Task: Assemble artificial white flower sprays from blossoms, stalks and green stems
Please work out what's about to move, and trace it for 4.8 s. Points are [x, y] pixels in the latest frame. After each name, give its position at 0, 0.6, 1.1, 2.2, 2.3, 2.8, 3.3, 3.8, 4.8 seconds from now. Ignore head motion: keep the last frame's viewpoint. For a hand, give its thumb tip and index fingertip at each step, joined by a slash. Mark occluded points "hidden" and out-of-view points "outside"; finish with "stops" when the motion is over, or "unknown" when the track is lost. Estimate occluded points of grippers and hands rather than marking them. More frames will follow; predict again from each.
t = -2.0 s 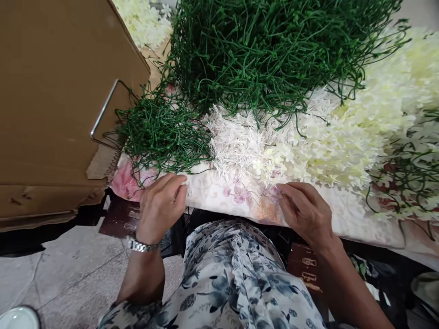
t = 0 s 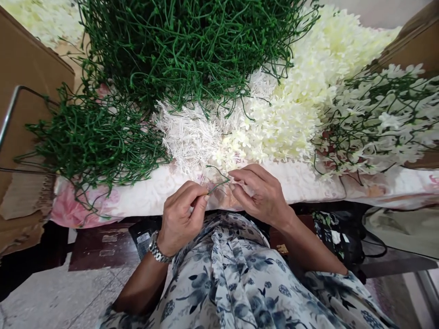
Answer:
thin green stem: [221, 184] [229, 191] [216, 188] [214, 187] [216, 188] [222, 185] [223, 185] [227, 192] [234, 196]
small white blossom: hidden hidden hidden [249, 170] [249, 170] [248, 171] [245, 169] [251, 187] [245, 191]
left hand: [204, 198]/[210, 198] [216, 200]/[214, 182] [229, 187]/[234, 189] [218, 187]/[223, 183] [221, 187]/[227, 185] [225, 185]/[231, 182] [225, 185]/[231, 183] [232, 191]/[242, 187] [232, 195]/[243, 192]
right hand: [237, 184]/[229, 177] [246, 187]/[247, 186] [223, 202]/[218, 204] [256, 173]/[250, 173] [259, 173]/[252, 172] [260, 175]/[248, 172] [253, 174]/[247, 174] [260, 190]/[255, 190] [252, 194]/[248, 196]

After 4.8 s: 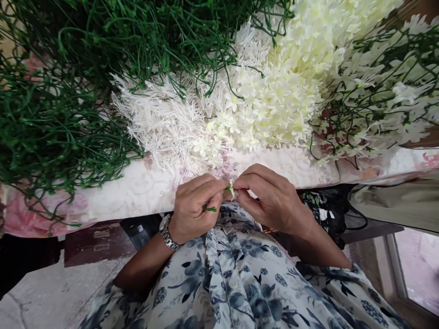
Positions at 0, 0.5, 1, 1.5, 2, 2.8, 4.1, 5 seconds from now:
thin green stem: [219, 194] [224, 194] [225, 191] [224, 192] [220, 187] [213, 194] [205, 193] [222, 191]
small white blossom: [231, 188] [231, 184] [230, 183] [229, 183] [231, 183] [228, 192] [214, 225] [212, 232]
small white blossom: hidden hidden hidden hidden hidden hidden [223, 169] [229, 192]
left hand: [218, 192]/[230, 189] [221, 189]/[229, 192] [221, 186]/[228, 192] [221, 186]/[228, 191] [222, 185]/[231, 185] [211, 188]/[209, 165] [203, 185]/[210, 179] [213, 194]/[223, 189]
right hand: [240, 191]/[235, 193] [240, 186]/[235, 188] [237, 185]/[233, 186] [236, 184]/[230, 186] [239, 182]/[233, 184] [241, 190]/[231, 181] [234, 169]/[228, 171] [237, 194]/[231, 194]

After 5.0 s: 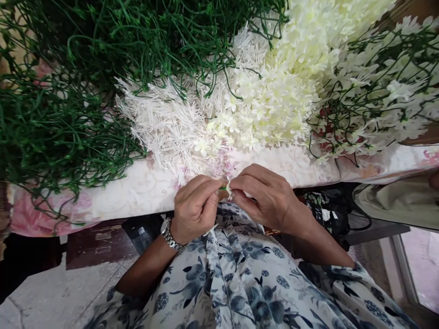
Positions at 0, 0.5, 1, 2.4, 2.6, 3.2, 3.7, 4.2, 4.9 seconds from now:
thin green stem: [222, 189] [222, 188] [220, 186] [213, 176] [214, 176] stops
small white blossom: [213, 228] [207, 233] [204, 230] [220, 227] [221, 227] [223, 218] [226, 219] [223, 228] [226, 220]
small white blossom: [229, 189] [228, 187] [225, 185] [218, 169] stops
left hand: [214, 192]/[224, 186] [217, 189]/[225, 189] [217, 188]/[223, 190] [212, 177]/[216, 183] [212, 176]/[216, 181] [214, 177]/[220, 177] [212, 176]/[218, 176] [210, 176]/[216, 179] [212, 177]/[219, 178]
right hand: [238, 191]/[231, 191] [235, 187]/[232, 192] [233, 185]/[230, 188] [228, 191]/[215, 179] [228, 190]/[215, 176] [226, 193]/[216, 173] [231, 190]/[221, 183] [228, 193]/[215, 174] [226, 194]/[218, 174]

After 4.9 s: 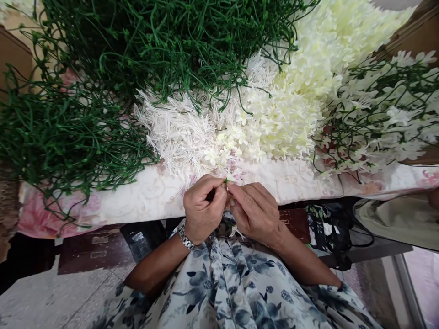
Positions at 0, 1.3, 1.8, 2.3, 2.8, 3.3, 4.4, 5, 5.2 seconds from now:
thin green stem: [226, 183] [223, 188] [226, 190] [228, 190] [228, 190] [228, 189] [235, 186] [239, 194] [240, 196]
small white blossom: [235, 230] [207, 247] [206, 247] [212, 244] [219, 240] [211, 245] [228, 237] [240, 221] [241, 218]
small white blossom: [230, 178] [230, 181] [234, 185] [234, 188] [232, 188] [233, 187] [243, 184] [244, 189] [245, 190]
left hand: [221, 186]/[229, 188] [222, 187]/[222, 197] [226, 190]/[229, 198] [226, 190]/[230, 198] [225, 190]/[229, 199] [226, 189]/[230, 193] [231, 188]/[239, 190] [237, 191]/[239, 192] [236, 194]/[239, 196]
right hand: [234, 204]/[229, 184] [242, 191]/[233, 176] [244, 188]/[237, 190] [241, 188]/[239, 192] [241, 188]/[237, 192] [240, 186]/[237, 189] [255, 189]/[249, 187] [254, 191]/[246, 189] [255, 194]/[248, 191]

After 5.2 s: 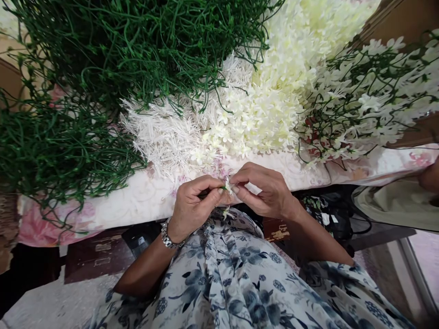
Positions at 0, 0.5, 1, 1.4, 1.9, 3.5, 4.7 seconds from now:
left hand: [221, 190]/[224, 192] [223, 190]/[226, 189] [221, 191]/[223, 197] [221, 194]/[222, 200] [219, 193]/[221, 205] [172, 190]/[179, 180] [184, 186]/[194, 177]
right hand: [238, 189]/[230, 186] [238, 187]/[231, 189] [235, 189]/[231, 192] [236, 191]/[231, 195] [234, 191]/[230, 197] [388, 143]/[382, 133] [227, 158]/[222, 161]

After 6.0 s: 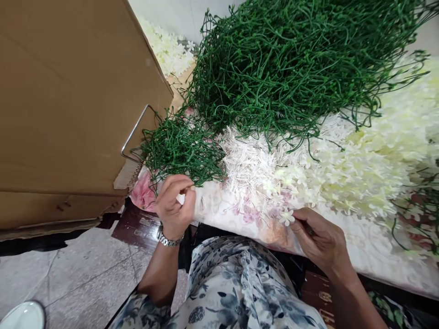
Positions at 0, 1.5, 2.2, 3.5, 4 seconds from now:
small white blossom: [287, 216] [288, 215] [308, 217] [303, 240] [296, 237]
thin green stem: [193, 185] [223, 171] [265, 215] [288, 241] [293, 237]
left hand: [190, 187]/[195, 187] [224, 176]/[232, 177] [250, 218]/[258, 213] [288, 232]/[288, 232] [286, 233]/[294, 238]
right hand: [293, 221]/[291, 219] [295, 220]/[292, 219] [312, 222]/[309, 222] [314, 250]/[308, 249] [306, 246]/[300, 246]

